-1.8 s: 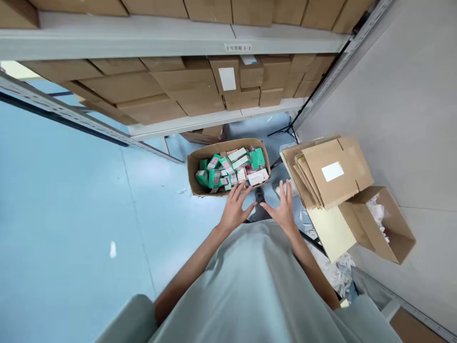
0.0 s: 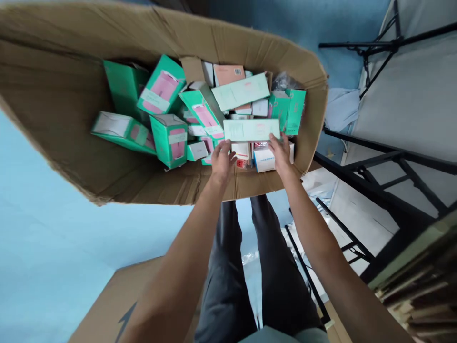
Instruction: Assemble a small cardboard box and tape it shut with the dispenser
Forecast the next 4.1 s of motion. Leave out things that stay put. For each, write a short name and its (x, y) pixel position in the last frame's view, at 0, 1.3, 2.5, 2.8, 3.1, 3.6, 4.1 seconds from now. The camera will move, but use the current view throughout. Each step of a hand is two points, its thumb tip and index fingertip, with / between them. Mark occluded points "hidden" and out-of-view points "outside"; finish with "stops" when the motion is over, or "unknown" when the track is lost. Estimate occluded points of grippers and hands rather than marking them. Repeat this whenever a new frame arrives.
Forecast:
green and pink product box: (251, 130) outside outside outside outside outside outside
left hand: (229, 139)/(227, 142) outside outside outside outside outside outside
right hand: (270, 132)/(277, 129) outside outside outside outside outside unknown

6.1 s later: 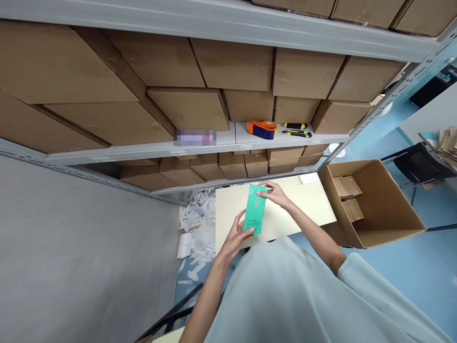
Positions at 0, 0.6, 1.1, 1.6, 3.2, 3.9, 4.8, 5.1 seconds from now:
green and pink product box: (255, 210) (258, 214) (255, 214) (260, 210) (246, 210) (250, 198) (228, 207) (228, 206)
left hand: (253, 227)/(246, 210) (246, 230)/(250, 213) (251, 231)/(250, 212) (257, 225)/(251, 212) (237, 202)/(243, 203) (243, 189)/(242, 186) unknown
right hand: (256, 194)/(258, 187) (260, 197)/(259, 189) (262, 197)/(259, 189) (258, 195)/(259, 188) (248, 218)/(246, 208) (251, 204)/(246, 210) (230, 193)/(231, 191) (228, 194)/(228, 190)

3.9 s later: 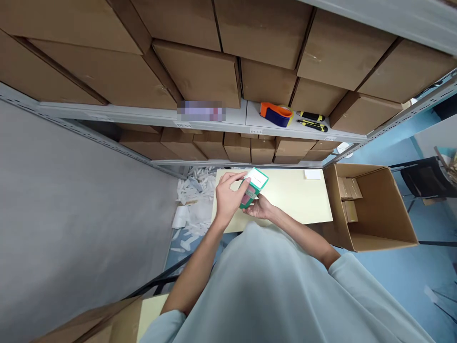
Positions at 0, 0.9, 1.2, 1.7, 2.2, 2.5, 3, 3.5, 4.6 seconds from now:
green and pink product box: (252, 187) (227, 190) stops
small brown cardboard box with white label: hidden hidden hidden hidden outside outside outside outside (187, 335)
right hand: (251, 192)/(245, 197) (231, 176)/(233, 175) (228, 177)/(229, 173) (228, 184)/(230, 176) (199, 273)/(188, 259) outside outside outside (290, 307)/(288, 284)

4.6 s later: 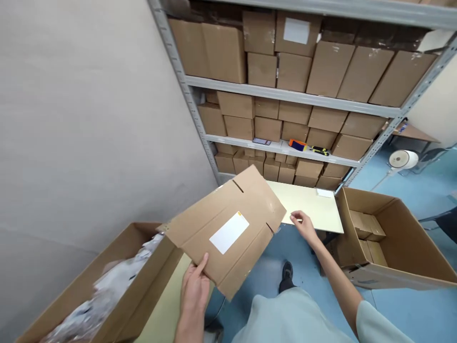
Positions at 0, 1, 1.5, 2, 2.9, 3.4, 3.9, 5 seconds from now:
small brown cardboard box with white label: (227, 229) (296, 188) (293, 186) (296, 183) (294, 179) (293, 182) (295, 180) (292, 182)
left hand: (208, 252)/(205, 249) (280, 186)/(277, 182) (273, 186)/(274, 185) (277, 180)/(279, 183) (276, 181)/(279, 179) (286, 185)/(286, 185) (290, 181)/(284, 170) (285, 179)/(283, 181)
right hand: (288, 216)/(290, 217) (320, 198)/(323, 197) (320, 190)/(320, 193) (314, 185)/(311, 189) (309, 182)/(309, 179) (303, 186)/(302, 181) (306, 187)/(316, 177) (306, 185)/(311, 184)

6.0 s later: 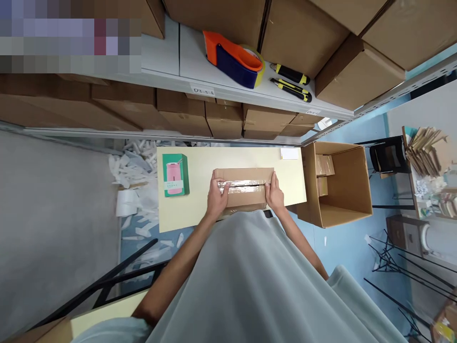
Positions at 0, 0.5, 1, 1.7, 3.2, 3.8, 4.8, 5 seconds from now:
small brown cardboard box with white label: (243, 189) (242, 190) (239, 187) (234, 179) stops
orange and blue tape dispenser: (233, 61) (233, 61) (233, 61) (228, 52) (238, 198) (255, 210) (245, 214) (261, 193)
left hand: (227, 182)/(224, 181) (226, 181)/(225, 180) (224, 174)/(222, 175) (230, 82)/(232, 67) (186, 225)/(183, 198) (218, 238)/(231, 233) (207, 207)/(210, 212) unknown
right hand: (266, 183)/(273, 171) (265, 182)/(272, 170) (266, 172)/(270, 162) (236, 71)/(243, 61) (237, 223)/(239, 210) (261, 223)/(262, 219) (252, 226)/(264, 218) (264, 205)/(275, 201)

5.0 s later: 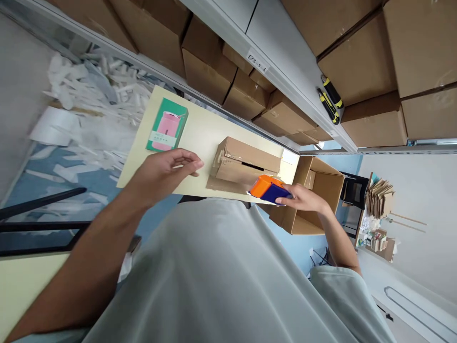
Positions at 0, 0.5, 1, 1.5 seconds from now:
orange and blue tape dispenser: (270, 190) (270, 168) (265, 169) (261, 171)
right hand: (273, 202)/(279, 201) (269, 172)/(281, 177) (264, 172)/(274, 177) (258, 174)/(270, 178)

